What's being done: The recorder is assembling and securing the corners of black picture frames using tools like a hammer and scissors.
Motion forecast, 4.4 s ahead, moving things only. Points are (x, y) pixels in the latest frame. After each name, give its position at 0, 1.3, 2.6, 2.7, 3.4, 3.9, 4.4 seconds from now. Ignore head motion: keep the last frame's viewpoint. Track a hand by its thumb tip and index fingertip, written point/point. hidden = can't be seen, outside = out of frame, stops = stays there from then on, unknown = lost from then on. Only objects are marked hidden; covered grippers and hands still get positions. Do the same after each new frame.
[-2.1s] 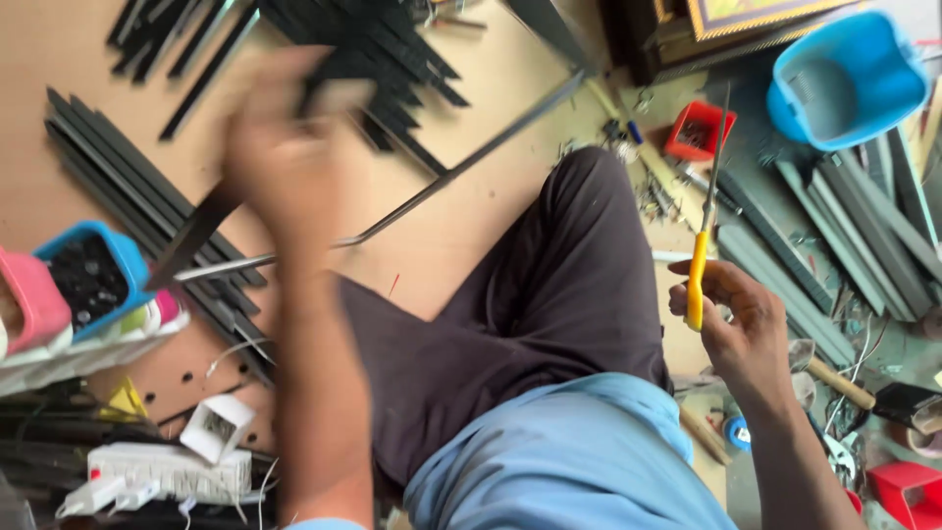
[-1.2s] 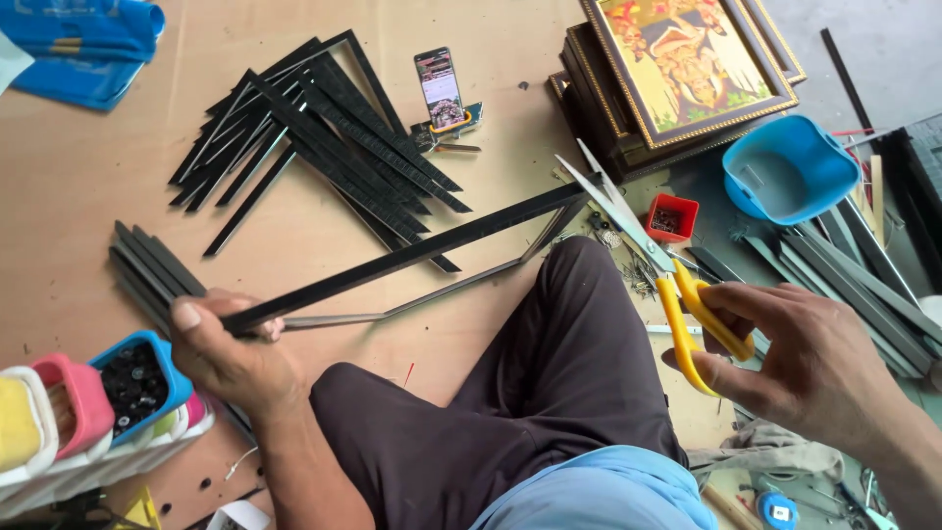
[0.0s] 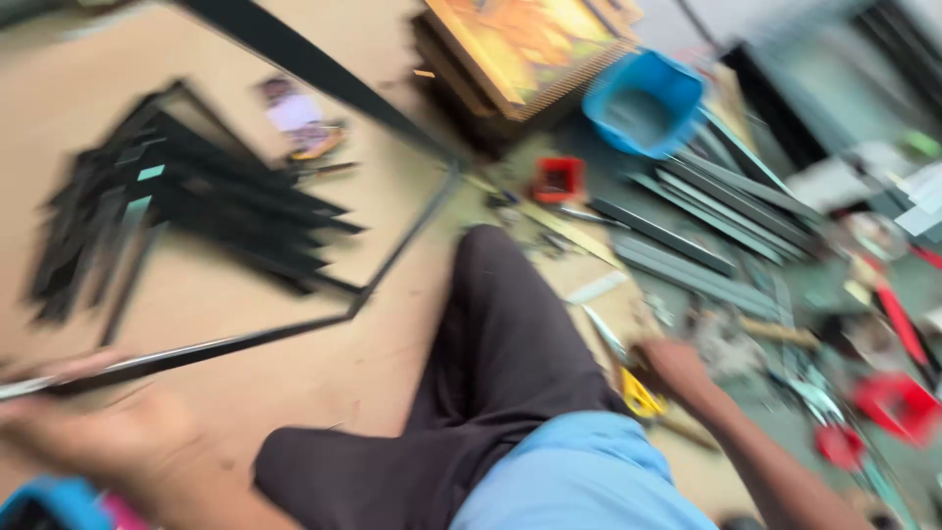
yellow-handled scissors: (624, 368) (643, 380) stops
black L-shaped frame half: (265, 258) (265, 258) (134, 385) (136, 400) (162, 415) (128, 478) outside
black L-shaped frame half: (287, 191) (287, 191) (287, 191) (246, 196) (224, 161) (232, 112) (392, 296)
left hand: (79, 359)/(84, 349) (304, 377)/(304, 369) (249, 466)/(252, 447) (253, 500)/(249, 483) (242, 526)/(259, 496) outside outside
right hand: (632, 371)/(639, 358) (760, 145)/(753, 128) (323, 269)/(316, 263) (269, 262)/(268, 251) (279, 260)/(288, 248) (180, 189)/(181, 165) (452, 329)/(444, 317)

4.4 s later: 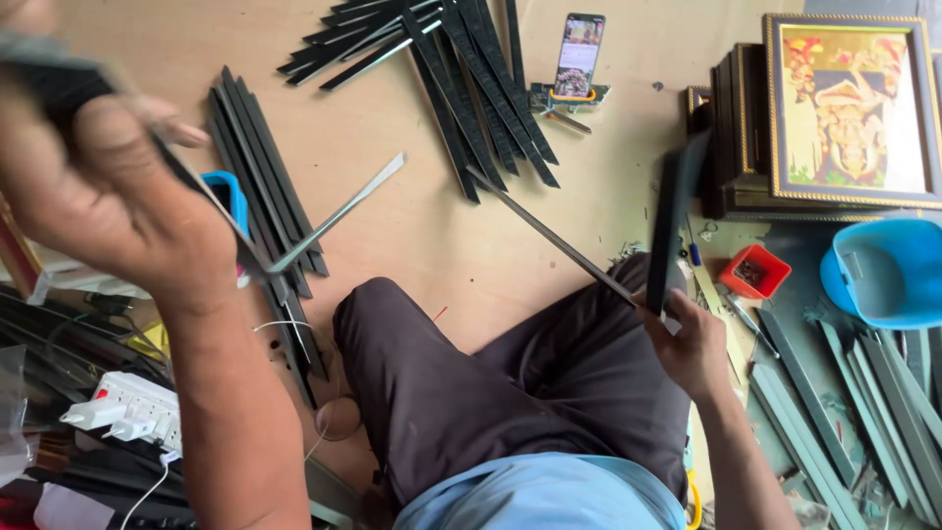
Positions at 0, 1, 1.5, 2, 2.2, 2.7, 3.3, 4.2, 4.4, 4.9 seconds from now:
black L-shaped frame half: (213, 206) (383, 182) (415, 180) (423, 178) (399, 171) (403, 167) (405, 171) (380, 180) stops
black L-shaped frame half: (567, 250) (428, 246) (432, 232) (435, 231) (430, 231) (448, 233) (436, 231) (439, 244) stops
left hand: (104, 119)/(35, 45) (586, 245)/(601, 226) (596, 227)/(611, 217) (603, 236)/(615, 219) (600, 232)/(610, 218) (608, 233)/(618, 212) (606, 230)/(613, 210) (600, 233)/(607, 212) (602, 238)/(606, 213) (597, 227)/(605, 210)
right hand: (640, 312)/(640, 298) (576, 247)/(595, 238) (597, 241)/(599, 243) (595, 237)/(601, 241) (597, 235)/(602, 243) (648, 222)/(608, 230) (643, 218)/(614, 220) (628, 215)/(601, 223) (629, 218)/(600, 224) (614, 226)/(628, 205)

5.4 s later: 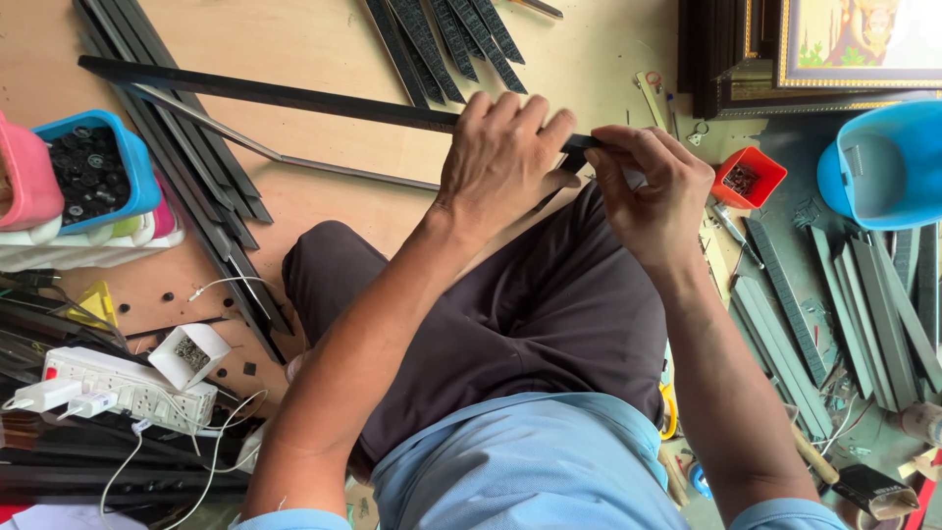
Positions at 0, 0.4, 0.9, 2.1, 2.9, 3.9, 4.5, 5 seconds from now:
black L-shaped frame half: (302, 99) (302, 100) (306, 104) (315, 115) (306, 117) (303, 116) (345, 118) (307, 111)
black L-shaped frame half: (390, 180) (389, 184) (394, 183) (406, 165) (392, 166) (389, 167) (409, 161) (398, 162)
left hand: (571, 162)/(562, 121) (604, 164)/(541, 140) (591, 141)/(540, 147) (609, 146)/(536, 159) (611, 152)/(540, 162) (608, 149)/(538, 159) stops
right hand: (592, 151)/(599, 134) (590, 147)/(596, 131) (577, 160)/(588, 134) (748, 184)/(752, 179) (751, 176)/(760, 179) (773, 185)/(765, 187) (754, 180)/(751, 169) (754, 187)/(749, 169)

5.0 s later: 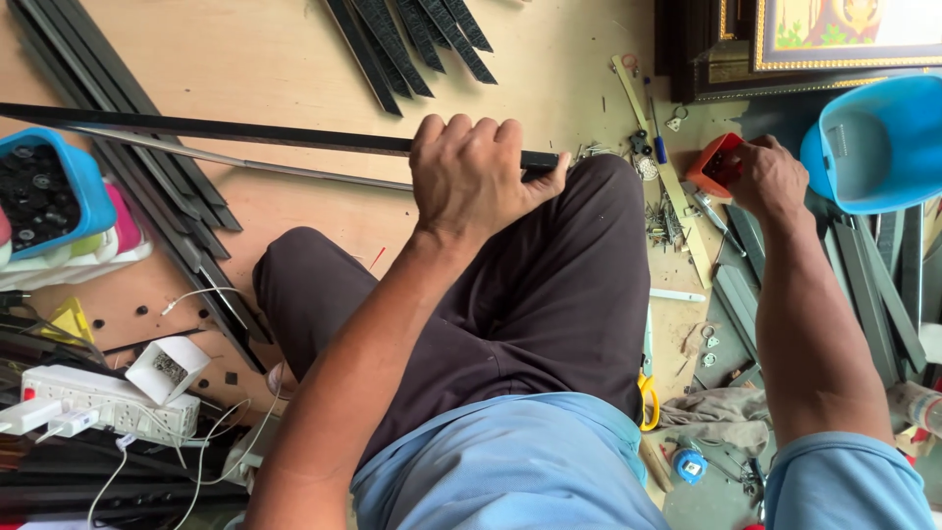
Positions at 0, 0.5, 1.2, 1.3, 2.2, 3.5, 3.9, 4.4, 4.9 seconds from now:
black L-shaped frame half: (250, 132) (248, 134) (248, 134) (245, 134) (231, 136) (271, 133) (259, 130) (285, 134) (261, 129)
black L-shaped frame half: (353, 180) (355, 186) (352, 192) (349, 192) (335, 193) (342, 186) (348, 188) (350, 188) (355, 190)
small metal nail: hidden hidden (686, 178) (668, 183) (541, 151) hidden (564, 151) (566, 147) (567, 143)
left hand: (569, 155)/(495, 169) (568, 151)/(495, 166) (567, 153)/(497, 165) (567, 152)/(497, 166) (579, 171)/(493, 164) (569, 166)/(504, 159) (578, 165)/(505, 158) (574, 148)/(511, 152) (577, 144)/(506, 156)
right hand: (732, 178)/(726, 159) (744, 178)/(749, 175) (690, 177)/(710, 165) (676, 180)/(697, 147) (548, 142)/(556, 150) (552, 147)/(554, 152) (548, 172)/(534, 88) (710, 152)/(701, 140) (641, 340)/(646, 334)

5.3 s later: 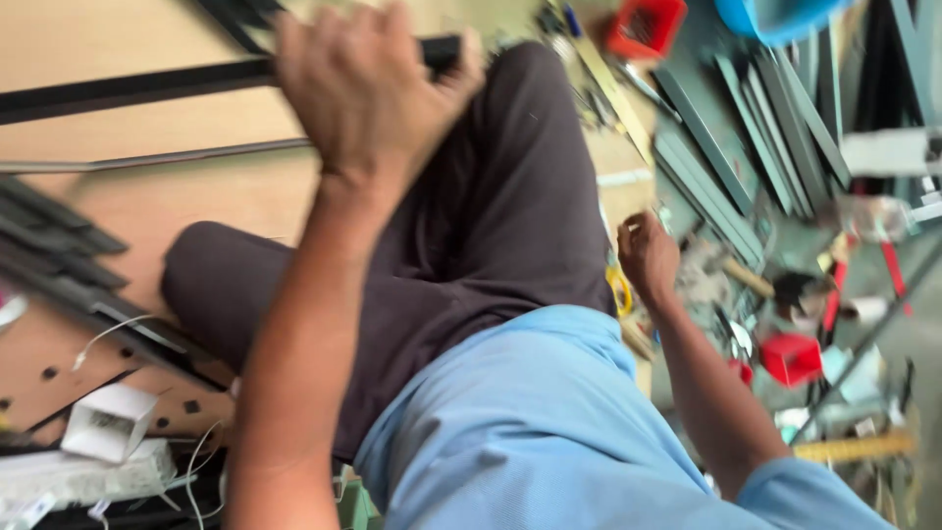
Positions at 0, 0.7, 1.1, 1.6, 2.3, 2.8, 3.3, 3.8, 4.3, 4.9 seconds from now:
black L-shaped frame half: (147, 85) (109, 72) (28, 103) (30, 99) (45, 106) (105, 103) (65, 107) (73, 101) (107, 89) (35, 103)
black L-shaped frame half: (243, 149) (235, 137) (218, 152) (213, 157) (208, 155) (203, 168) stops
wooden-handled claw hammer: (637, 342) (637, 342) (659, 281) (687, 203) (660, 65) (595, 52) (550, 42) (521, 70) (628, 65) (532, 62)
grey cloth rag: (704, 272) (704, 272) (704, 272) (669, 292) (602, 149) (626, 127) (584, 145) (573, 177) (579, 170) (567, 176)
small metal nail: (462, 25) (451, 20) (444, 17) (453, 18) (439, 28) (447, 36) hidden hidden hidden hidden
left hand: (462, 33)/(396, 32) (440, 18)/(381, 12) (454, 20)/(381, 60) (463, 18)/(384, 53) (451, 31)/(377, 67) (456, 27)/(375, 54) (461, 41)/(379, 65) (464, 45)/(383, 54) (474, 46)/(385, 63) (468, 34)/(387, 58)
right hand: (625, 229)/(632, 229) (606, 255)/(608, 231) (625, 307)/(628, 300) (681, 200)/(677, 184) (682, 125)/(681, 83) (687, 96)/(668, 74) (672, 132)/(648, 79) (595, 132)/(588, 62) (590, 118)/(571, 73) (636, 106)/(589, 40)

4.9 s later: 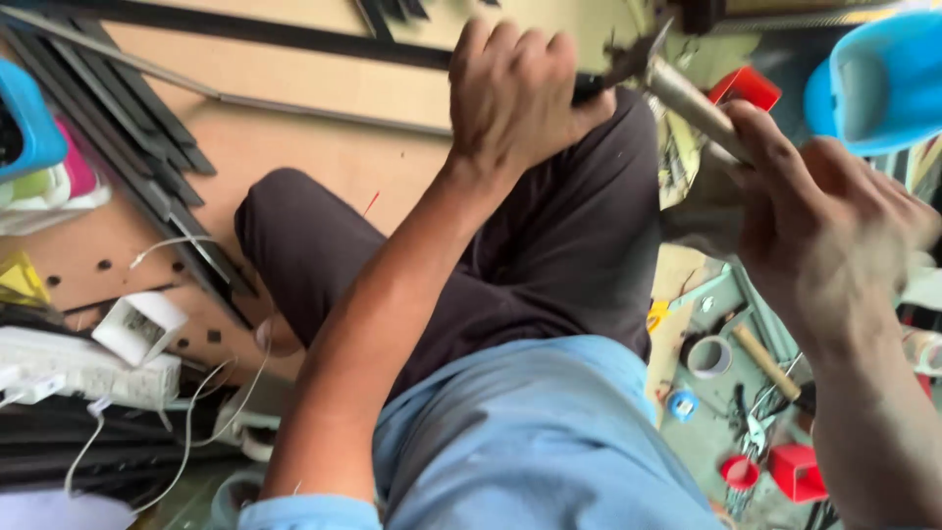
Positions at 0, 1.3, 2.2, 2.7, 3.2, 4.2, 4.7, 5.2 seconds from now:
black L-shaped frame half: (265, 32) (71, 38) (318, 154) (316, 138) (323, 124) (325, 114) stops
black L-shaped frame half: (361, 118) (416, 23) (688, 39) (294, 98) (209, 36) (220, 40) (212, 41) (213, 49)
wooden-handled claw hammer: (699, 110) hidden (671, 347) stops
grey cloth rag: (706, 213) (694, 379) stops
left hand: (628, 75)/(548, 76) outside (86, 111)/(87, 73) (253, 86)/(88, 83) (535, 98)/(542, 49) (548, 112)/(536, 67) (584, 109)/(501, 98) (572, 115)/(506, 98)
right hand: (770, 174)/(751, 106) (642, 322)/(648, 303) (789, 123)/(754, 135) (590, 99)/(589, 97) (576, 79)/(554, 82) (562, 83)/(569, 64) (562, 80)/(565, 63) (542, 122)/(546, 87)

